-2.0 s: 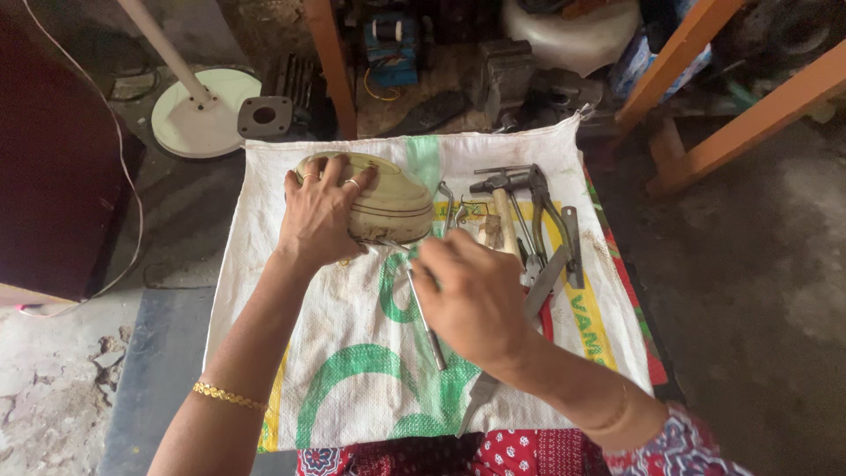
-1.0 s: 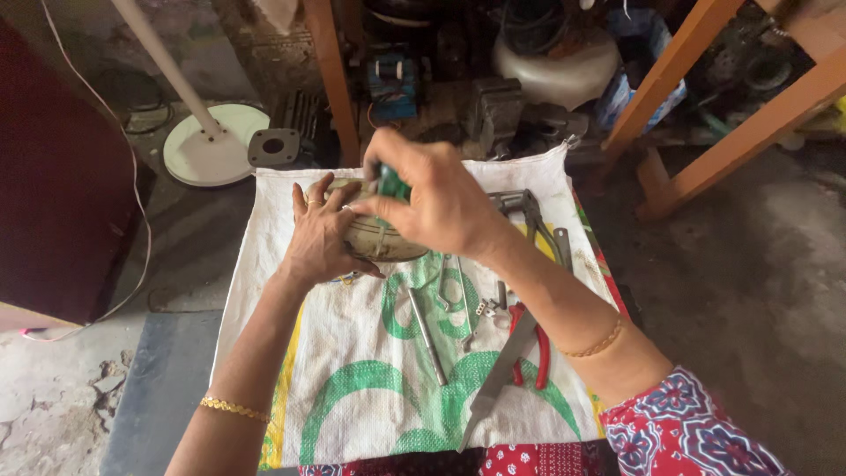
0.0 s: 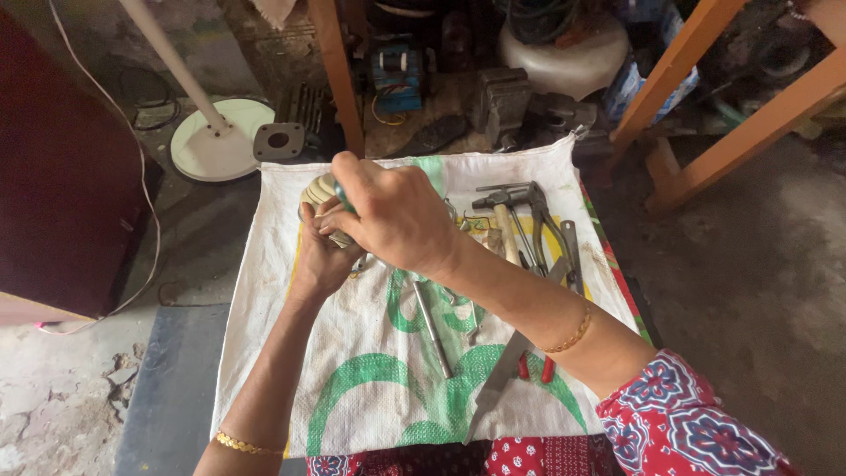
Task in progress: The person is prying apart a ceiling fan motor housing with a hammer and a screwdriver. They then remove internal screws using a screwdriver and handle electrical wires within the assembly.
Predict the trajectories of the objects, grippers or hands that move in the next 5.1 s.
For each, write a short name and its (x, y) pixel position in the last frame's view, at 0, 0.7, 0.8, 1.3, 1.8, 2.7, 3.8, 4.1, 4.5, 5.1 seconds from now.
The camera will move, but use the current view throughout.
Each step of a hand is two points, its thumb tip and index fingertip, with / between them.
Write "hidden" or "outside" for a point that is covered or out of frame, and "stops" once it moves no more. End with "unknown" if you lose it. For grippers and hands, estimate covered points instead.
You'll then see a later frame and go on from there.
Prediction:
cream ceiling fan motor housing: (338, 212) (351, 204) (353, 203) (380, 214) (377, 213) (377, 219) (374, 213) (373, 210) stops
green-handled screwdriver: (346, 201) (340, 212) (337, 212) (343, 205) (345, 203) (341, 207) (311, 199) (311, 196) (309, 193) (333, 209)
wooden-handled hammer: (504, 222) (504, 222) (504, 222) (503, 236) (508, 224) (287, 111) (454, 150) (486, 201) (487, 191) (509, 226)
left hand: (375, 242)/(367, 219) (378, 247)/(354, 202) (380, 248)/(373, 219) (380, 235)/(378, 228) (381, 235)/(370, 206) (380, 239)/(376, 236) (366, 227)/(367, 225) (365, 224)/(362, 216) (363, 223)/(360, 211) (375, 241)/(371, 231)
right hand: (320, 219)/(342, 183) (311, 235)/(309, 167) (321, 229)/(314, 148) (492, 220)/(504, 207) (497, 216)/(505, 218) (296, 145)/(299, 103) (463, 170)/(458, 146) (498, 205)/(481, 187) (503, 210)/(487, 180) (399, 213)/(411, 158)

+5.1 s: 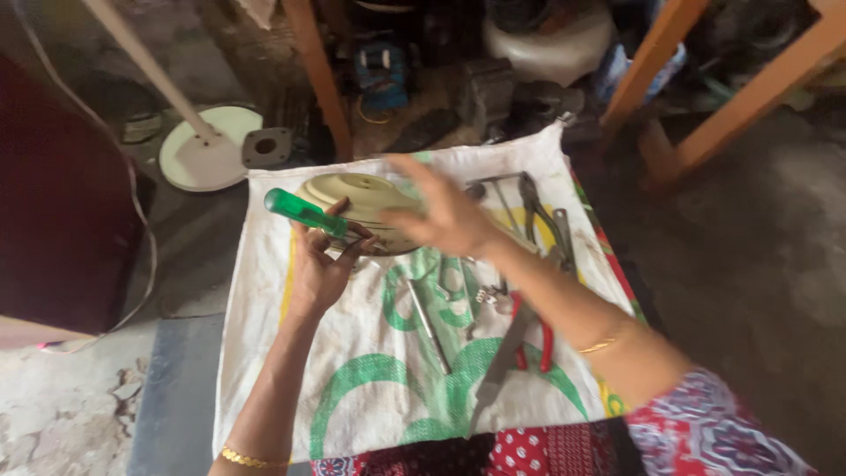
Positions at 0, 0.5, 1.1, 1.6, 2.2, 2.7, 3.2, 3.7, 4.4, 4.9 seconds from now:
cream ceiling fan motor housing: (362, 213) (372, 218) (377, 201) (379, 200) (379, 191) (375, 190) stops
green-handled screwdriver: (322, 221) (406, 337) (447, 364) stops
small dark metal socket: (514, 260) (514, 260) (507, 274) (502, 285) (436, 197) (430, 204) (407, 206) hidden hidden hidden
left hand: (368, 249)/(363, 239) (379, 264)/(386, 184) (401, 242)/(388, 174) (394, 236)/(394, 170) (397, 226)/(393, 162) (396, 221)/(391, 158) stops
right hand: (388, 220)/(397, 164) (423, 328)/(402, 336) (506, 286)/(495, 270) (500, 295)/(503, 288) (410, 196)/(413, 190) (412, 196)/(416, 187) (410, 201)/(411, 194) (409, 199)/(408, 186) (415, 201)/(410, 188) (416, 191)/(410, 188)

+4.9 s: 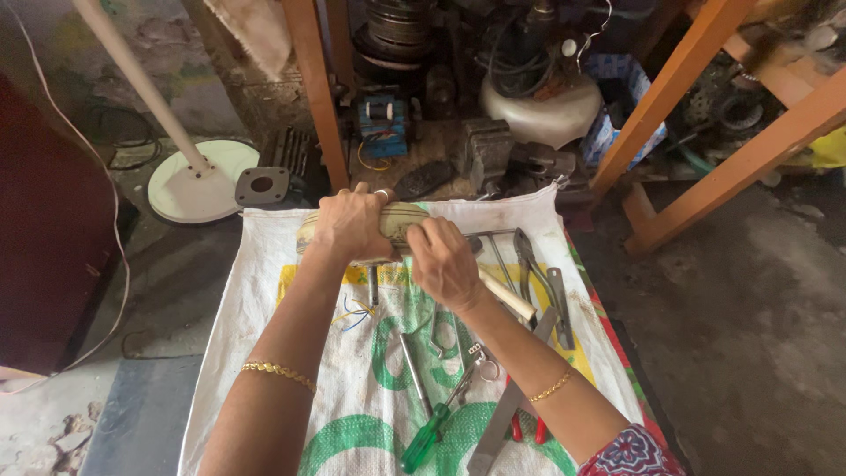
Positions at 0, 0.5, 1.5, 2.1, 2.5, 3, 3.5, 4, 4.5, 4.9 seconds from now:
right hand: (417, 235)/(412, 232) (414, 236)/(419, 229) (425, 235)/(415, 224) (414, 233)/(415, 231) (413, 233)/(415, 228) (397, 221)/(412, 234) (418, 234)/(416, 226) (397, 221)/(414, 230) (403, 224)/(414, 224) (408, 231)/(416, 229)

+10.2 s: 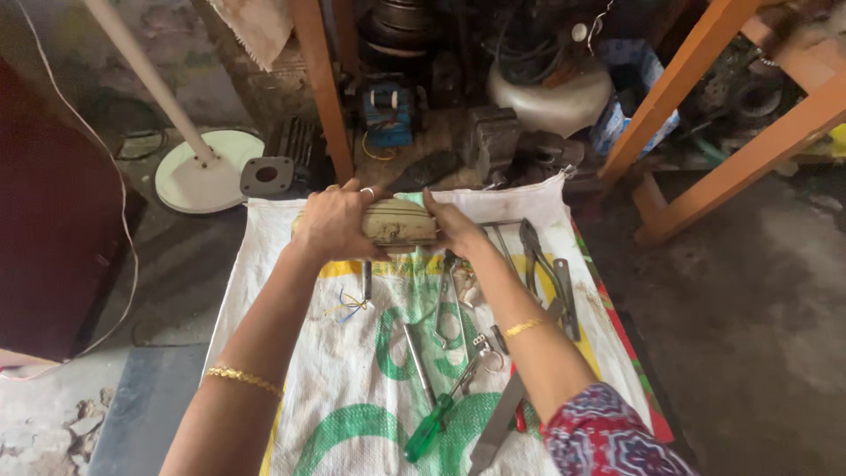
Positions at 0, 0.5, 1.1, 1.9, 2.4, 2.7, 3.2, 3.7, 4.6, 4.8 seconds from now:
cream ceiling fan motor housing: (373, 226) (401, 243) (371, 251) (369, 260) (374, 267) (376, 269) (373, 248) (386, 249) stops
wooden-handled hammer: (504, 284) (504, 284) (504, 284) (504, 284) (504, 284) (504, 284) (465, 263) (478, 270) stops
small dark metal socket: hidden hidden hidden hidden hidden hidden (496, 310) (503, 298) (470, 331) (468, 326)
left hand: (383, 262)/(381, 195) (390, 282)/(385, 211) (351, 285)/(363, 207) (326, 302)/(345, 226) (328, 313)/(384, 223) (331, 303)/(386, 227) (382, 261)/(378, 199) (405, 269)/(398, 197) (409, 270)/(403, 202) (408, 279)/(404, 205)
right hand: (427, 188)/(414, 217) (431, 201)/(423, 219) (417, 233)/(408, 231) (427, 264)/(408, 229) (416, 298)/(401, 226) (419, 302)/(402, 241) (460, 282)/(463, 270) (506, 309)/(502, 299) (472, 342)/(471, 330) (473, 342)/(471, 331)

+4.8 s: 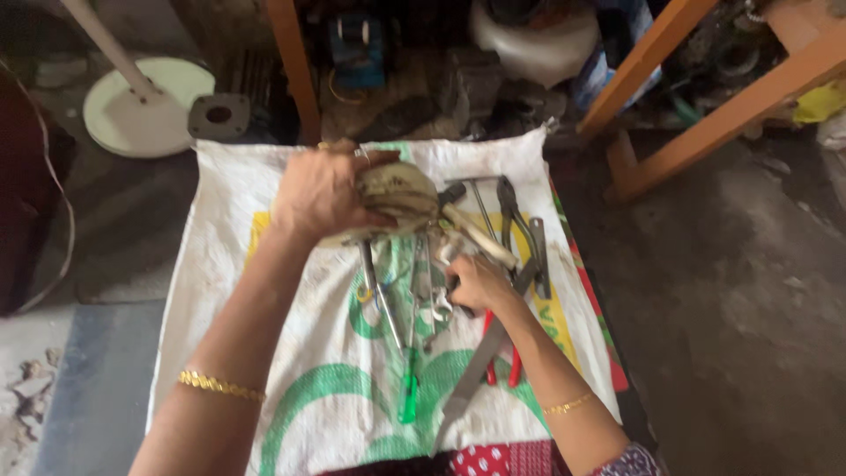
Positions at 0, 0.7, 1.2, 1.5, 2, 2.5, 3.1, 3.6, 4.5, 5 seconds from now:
small dark metal socket: (452, 282) (476, 264) (430, 178) (421, 185) (413, 190) (406, 191) (407, 188) (409, 189) (411, 188) (405, 185)
right hand: (456, 298)/(454, 286) (472, 272)/(478, 267) (413, 186)/(416, 174) (417, 188)/(415, 178) (422, 189)/(416, 182) (413, 191)/(408, 183) (412, 188)/(412, 180) (425, 188)/(412, 177) (418, 185)/(412, 177) (408, 184)/(415, 179)

